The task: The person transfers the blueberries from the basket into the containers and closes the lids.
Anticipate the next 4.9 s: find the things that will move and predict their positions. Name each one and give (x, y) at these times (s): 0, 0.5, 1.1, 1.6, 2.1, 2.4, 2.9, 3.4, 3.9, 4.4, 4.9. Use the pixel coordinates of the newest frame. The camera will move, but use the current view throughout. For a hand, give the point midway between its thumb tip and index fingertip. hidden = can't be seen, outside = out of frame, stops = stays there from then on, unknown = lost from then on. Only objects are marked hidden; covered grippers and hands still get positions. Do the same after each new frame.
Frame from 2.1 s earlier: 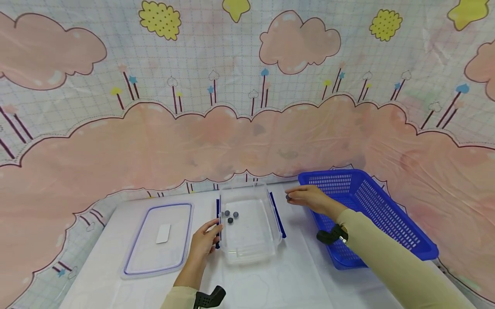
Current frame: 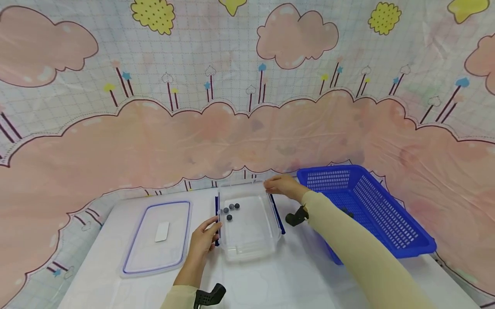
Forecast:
blueberry: (351, 215) (351, 215) (351, 215) (349, 213) (349, 210) (346, 207) (337, 199) (320, 191) (303, 185) (286, 187) (268, 193)
right hand: (261, 185) (321, 183) (346, 210) (344, 212) (345, 209) (342, 205) (329, 198) (311, 189) (295, 184) (279, 184) (261, 191)

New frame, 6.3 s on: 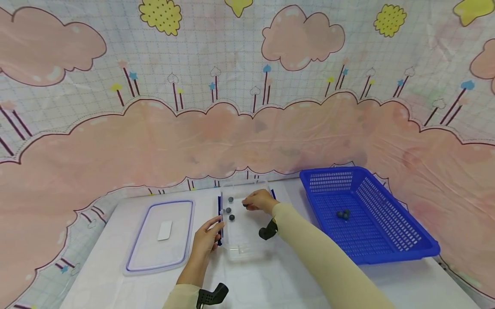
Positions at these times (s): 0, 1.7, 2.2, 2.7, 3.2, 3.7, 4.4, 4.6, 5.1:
blueberry: (245, 204) (236, 214) stops
blueberry: (346, 212) (346, 212) (347, 212) (348, 211) (349, 208) (344, 204) (334, 197) (330, 196) (323, 194)
right hand: (238, 202) (343, 201) (343, 211) (343, 210) (343, 205) (338, 199) (327, 194) (322, 194) (314, 191)

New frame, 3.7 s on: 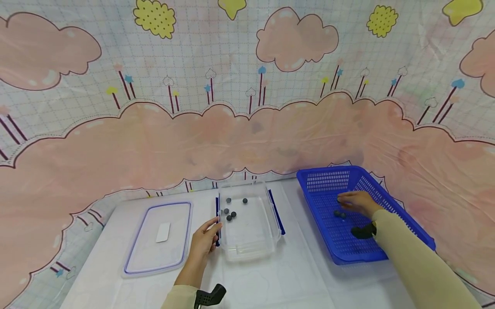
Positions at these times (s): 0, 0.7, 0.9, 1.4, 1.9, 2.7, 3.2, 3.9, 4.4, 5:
blueberry: (340, 203) (331, 196) (326, 195) (319, 193) (309, 191) (277, 192) (260, 195) (246, 202) (243, 206) (243, 206)
right hand: (334, 199) (323, 193) (319, 193) (311, 190) (301, 189) (272, 190) (257, 194) (241, 199) (249, 190) (325, 179)

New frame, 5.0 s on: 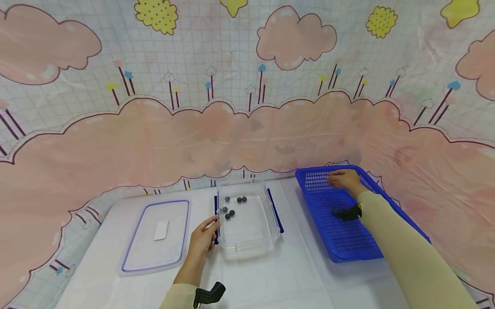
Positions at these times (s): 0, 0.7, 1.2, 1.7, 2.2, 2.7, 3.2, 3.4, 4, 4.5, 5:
blueberry: (339, 213) (339, 213) (341, 213) (341, 212) (341, 211) (340, 207) (336, 201) (333, 198) (324, 194) (313, 191) (300, 189)
right hand: (321, 177) (335, 210) (337, 214) (337, 212) (336, 208) (335, 204) (330, 199) (327, 197) (317, 192) (307, 190) (294, 187)

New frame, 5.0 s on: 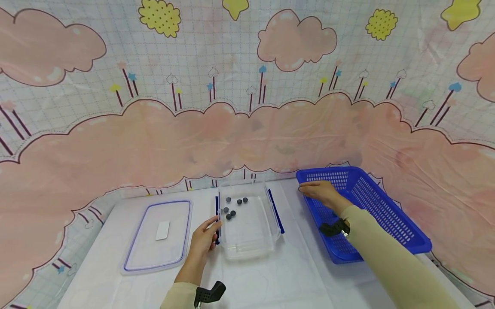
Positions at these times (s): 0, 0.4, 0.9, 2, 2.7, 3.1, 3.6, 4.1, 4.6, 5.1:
blueberry: (300, 189) (288, 189) (274, 193) (251, 193) (248, 204) stops
right hand: (294, 188) (283, 188) (267, 192) (245, 192) (237, 199) (255, 177) (325, 189) (331, 210) stops

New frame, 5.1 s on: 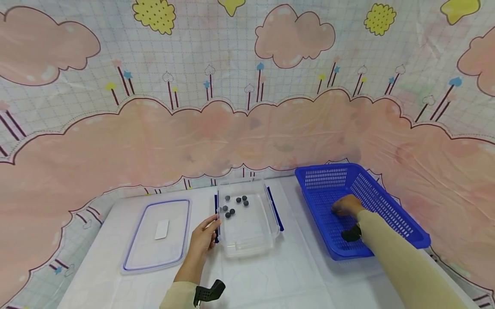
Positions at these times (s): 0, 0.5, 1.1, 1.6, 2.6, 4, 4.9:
blueberry: (335, 209) (334, 204) (330, 186) (325, 178) (286, 183) (246, 188) (230, 204)
right hand: (329, 210) (327, 202) (323, 182) (317, 174) (282, 182) (242, 188) (259, 187)

